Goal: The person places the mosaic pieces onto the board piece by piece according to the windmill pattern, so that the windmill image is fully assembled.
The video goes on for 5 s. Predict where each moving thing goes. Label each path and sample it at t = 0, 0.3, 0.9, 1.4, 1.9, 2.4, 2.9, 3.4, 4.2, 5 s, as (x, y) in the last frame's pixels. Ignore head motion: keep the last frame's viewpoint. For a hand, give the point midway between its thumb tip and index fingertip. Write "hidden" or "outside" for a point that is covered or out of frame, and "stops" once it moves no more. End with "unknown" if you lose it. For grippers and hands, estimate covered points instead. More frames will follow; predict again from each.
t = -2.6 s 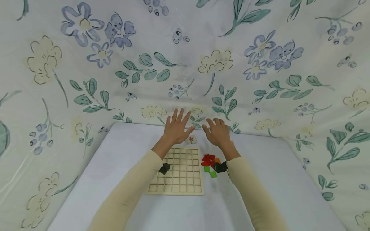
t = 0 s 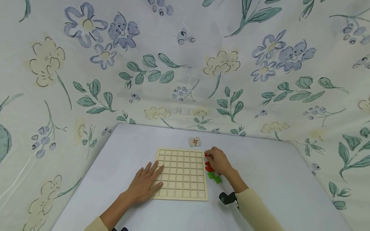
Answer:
red quarter-circle mosaic piece: (208, 155) (199, 155) (186, 155) (181, 158) stops
right hand: (201, 156) (193, 157) (181, 154) (178, 156) (176, 158) (178, 158) (185, 155) (200, 157) (216, 162) (212, 162)

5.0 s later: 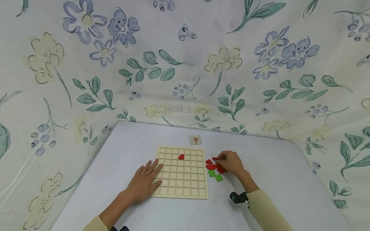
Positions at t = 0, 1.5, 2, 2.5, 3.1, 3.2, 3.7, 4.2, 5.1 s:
red quarter-circle mosaic piece: (216, 159) (187, 161) (182, 162) stops
right hand: (213, 161) (185, 159) (181, 160) (177, 162) (176, 162) (176, 162) (180, 163) (189, 162) (214, 166)

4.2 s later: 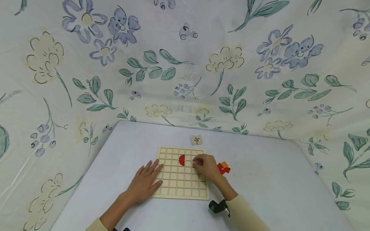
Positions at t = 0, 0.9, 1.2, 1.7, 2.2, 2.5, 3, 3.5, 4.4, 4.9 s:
red quarter-circle mosaic piece: (228, 170) (228, 170) (228, 170) (228, 169) (228, 167) (222, 164) (213, 163) (201, 163) (188, 164) (188, 163)
right hand: (189, 163) (215, 166) (222, 168) (224, 170) (224, 168) (218, 166) (209, 163) (198, 162) (186, 162) (187, 162)

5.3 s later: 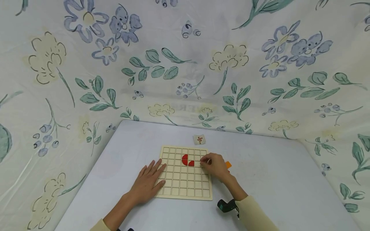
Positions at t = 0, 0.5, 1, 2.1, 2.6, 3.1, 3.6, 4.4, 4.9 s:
red quarter-circle mosaic piece: hidden hidden hidden (224, 166) (212, 163) (203, 163) (197, 164) stops
right hand: (197, 163) (207, 164) (218, 168) (219, 168) (209, 164) (200, 163) (194, 163) (202, 163) (212, 164)

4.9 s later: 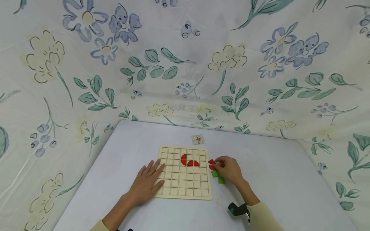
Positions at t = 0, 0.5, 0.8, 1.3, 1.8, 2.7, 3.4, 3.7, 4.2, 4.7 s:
red quarter-circle mosaic piece: (212, 167) (212, 167) (212, 168) (211, 163) (201, 165) (182, 168) stops
right hand: (211, 164) (209, 168) (209, 169) (207, 164) (196, 166) (179, 166) (178, 169) (178, 170) (185, 169) (200, 166)

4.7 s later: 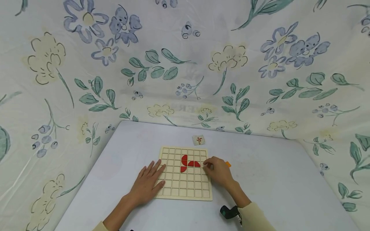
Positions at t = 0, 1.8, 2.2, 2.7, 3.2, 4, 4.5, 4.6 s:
red quarter-circle mosaic piece: hidden (209, 158) (190, 161) (179, 164) (175, 168) stops
right hand: (200, 166) (201, 159) (185, 162) (175, 163) (172, 163) (170, 171) (178, 169) (181, 169)

